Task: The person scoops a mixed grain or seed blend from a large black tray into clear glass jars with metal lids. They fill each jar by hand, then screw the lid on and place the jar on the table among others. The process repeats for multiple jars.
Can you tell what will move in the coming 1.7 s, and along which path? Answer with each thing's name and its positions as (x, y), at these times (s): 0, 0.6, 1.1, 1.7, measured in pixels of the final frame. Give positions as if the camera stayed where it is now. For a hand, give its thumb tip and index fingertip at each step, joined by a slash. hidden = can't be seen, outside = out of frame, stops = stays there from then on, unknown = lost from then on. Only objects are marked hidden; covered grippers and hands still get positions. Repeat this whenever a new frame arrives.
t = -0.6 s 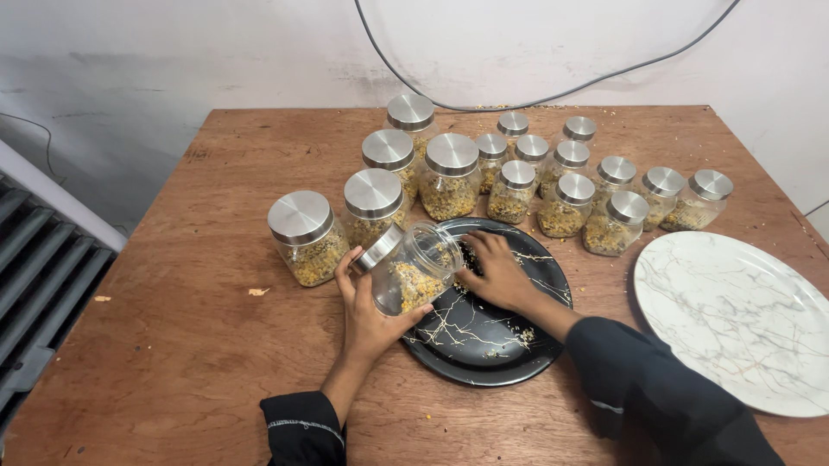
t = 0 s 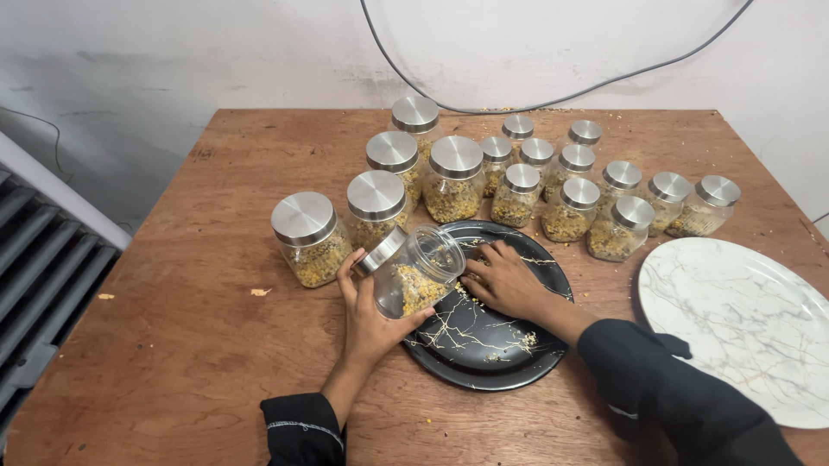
clear glass jar: (417, 274) (417, 272) (420, 285) (403, 294)
round metal lid: (382, 250) (382, 249) (387, 248) (429, 261)
left hand: (434, 312)/(383, 264) (433, 312)/(383, 263) (432, 320)/(380, 253) (403, 318)/(378, 247)
right hand: (468, 284)/(466, 269) (439, 201)/(449, 223) (382, 262)/(385, 231) (457, 303)/(397, 240)

